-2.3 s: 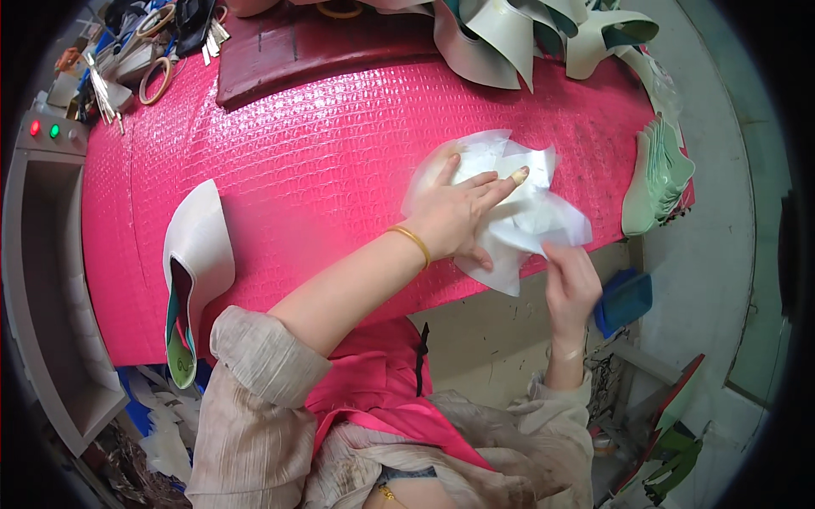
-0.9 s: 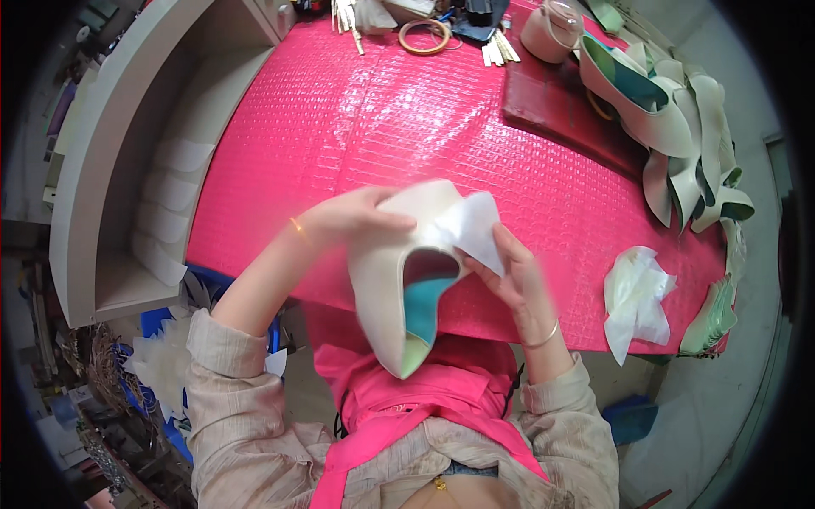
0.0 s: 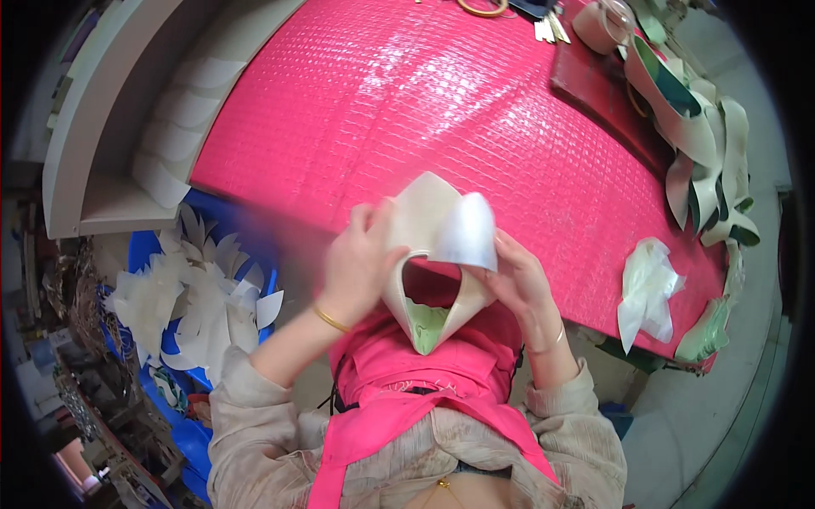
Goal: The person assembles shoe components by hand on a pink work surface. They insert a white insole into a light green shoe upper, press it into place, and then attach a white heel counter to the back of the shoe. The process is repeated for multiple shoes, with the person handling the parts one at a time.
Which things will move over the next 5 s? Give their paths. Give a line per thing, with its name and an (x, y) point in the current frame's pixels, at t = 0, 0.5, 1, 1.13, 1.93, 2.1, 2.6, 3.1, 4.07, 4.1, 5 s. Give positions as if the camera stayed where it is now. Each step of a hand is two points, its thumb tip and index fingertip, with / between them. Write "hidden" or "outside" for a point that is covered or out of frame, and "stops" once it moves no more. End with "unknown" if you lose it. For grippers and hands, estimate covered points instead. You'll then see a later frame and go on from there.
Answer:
shoe upper with teal and green lining: (427, 261) (431, 258) (431, 258) (432, 259) (434, 260) (435, 259) (432, 249) (439, 73) (439, 73) (439, 73) (493, 59)
thin white toe reinforcement sheet: (466, 234) (427, 217) (428, 216) (429, 216) (430, 219) (429, 216) (424, 216) hidden hidden hidden hidden
white heel counter strip: (206, 74) (206, 74) (206, 74) (206, 74) (206, 74) (206, 74) (206, 74) (195, 75) (568, 62) (592, 95) (605, 66)
left hand: (400, 250)/(395, 212) (382, 210)/(400, 236) (400, 222)/(392, 243) (402, 224)/(383, 240) (374, 259)/(393, 233) (375, 265)/(392, 236) (327, 210)/(333, 178) (242, 70)/(232, 62) (453, 181)/(476, 106) (450, 178)/(473, 114) (515, 9)/(566, 76)
right hand: (502, 230)/(474, 218) (459, 220)/(457, 236) (462, 212)/(465, 233) (463, 212)/(468, 233) (469, 293)/(465, 247) (459, 277)/(455, 230) (470, 242)/(474, 223) (496, 38)/(493, 15) (595, 50)/(556, 37) (601, 79)/(564, 62) (607, 103)/(595, 69)

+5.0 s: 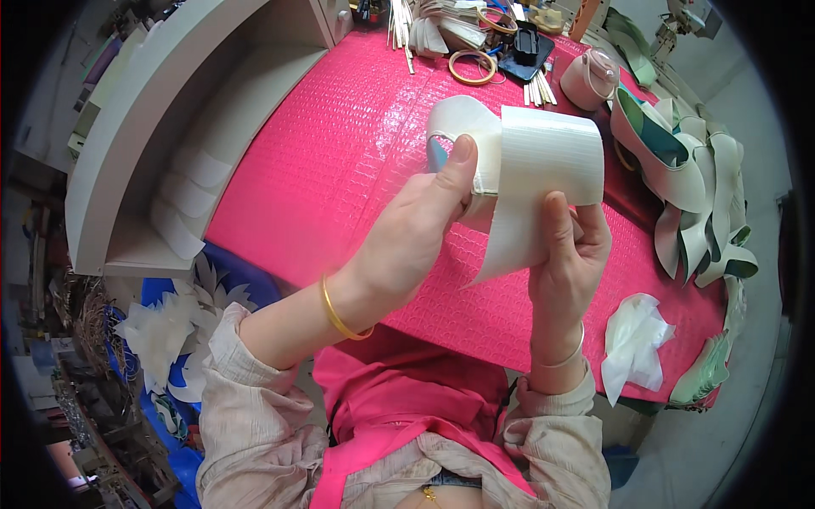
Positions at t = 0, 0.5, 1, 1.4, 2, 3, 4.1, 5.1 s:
shoe upper with teal and green lining: (463, 153) (471, 179) (484, 193) (512, 104) (490, 167) (498, 205) (475, 177) (474, 196)
white heel counter strip: (541, 178) (526, 134) (544, 121) (564, 174) (509, 231) (493, 252) (463, 200) (512, 235)
left hand: (459, 130)/(520, 176) (525, 80)/(535, 102) (537, 52)/(547, 83) (509, 194)/(524, 178) (471, 260)/(479, 246) (462, 289)/(464, 257) (427, 160)/(450, 168) (505, 294)/(505, 280)
right hand: (554, 203)/(550, 164) (515, 228)/(563, 168) (502, 200)/(531, 179) (566, 169)/(570, 164) (543, 212)/(551, 200) (520, 185)/(510, 190) (470, 240)/(459, 240) (558, 198)/(519, 212)

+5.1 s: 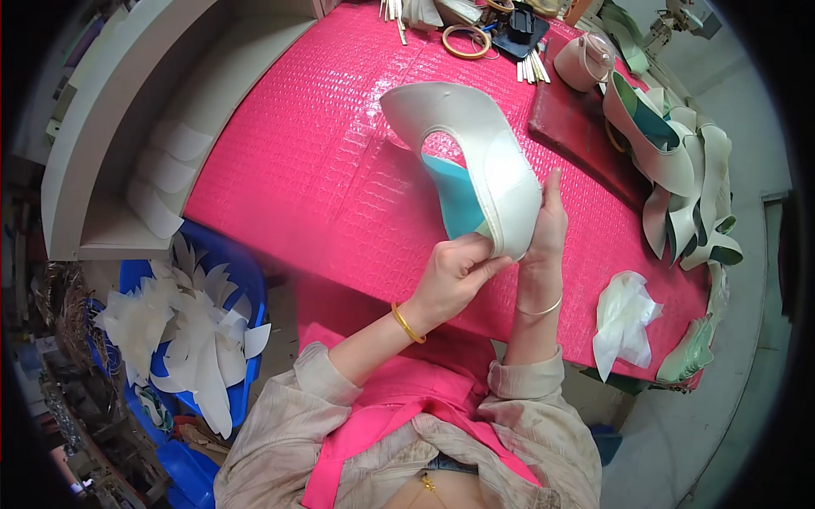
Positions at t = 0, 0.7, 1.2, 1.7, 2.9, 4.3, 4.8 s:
shoe upper with teal and green lining: (469, 165) (417, 125) (455, 176) (493, 153) (539, 131) (417, 180) (442, 180)
white heel counter strip: (512, 204) (383, 133) (425, 118) hidden hidden hidden hidden
left hand: (504, 264)/(504, 250) (403, 169)/(356, 139) (395, 150)/(387, 123) (387, 92)/(484, 81) (513, 236)/(523, 224) (454, 248)/(455, 200) (448, 221)/(447, 212)
right hand: (554, 171)/(516, 182) (407, 174)/(411, 161) (528, 174)/(547, 161) (552, 157)/(553, 161) (617, 128)/(600, 130) (432, 164)/(416, 141) (502, 219)/(501, 212)

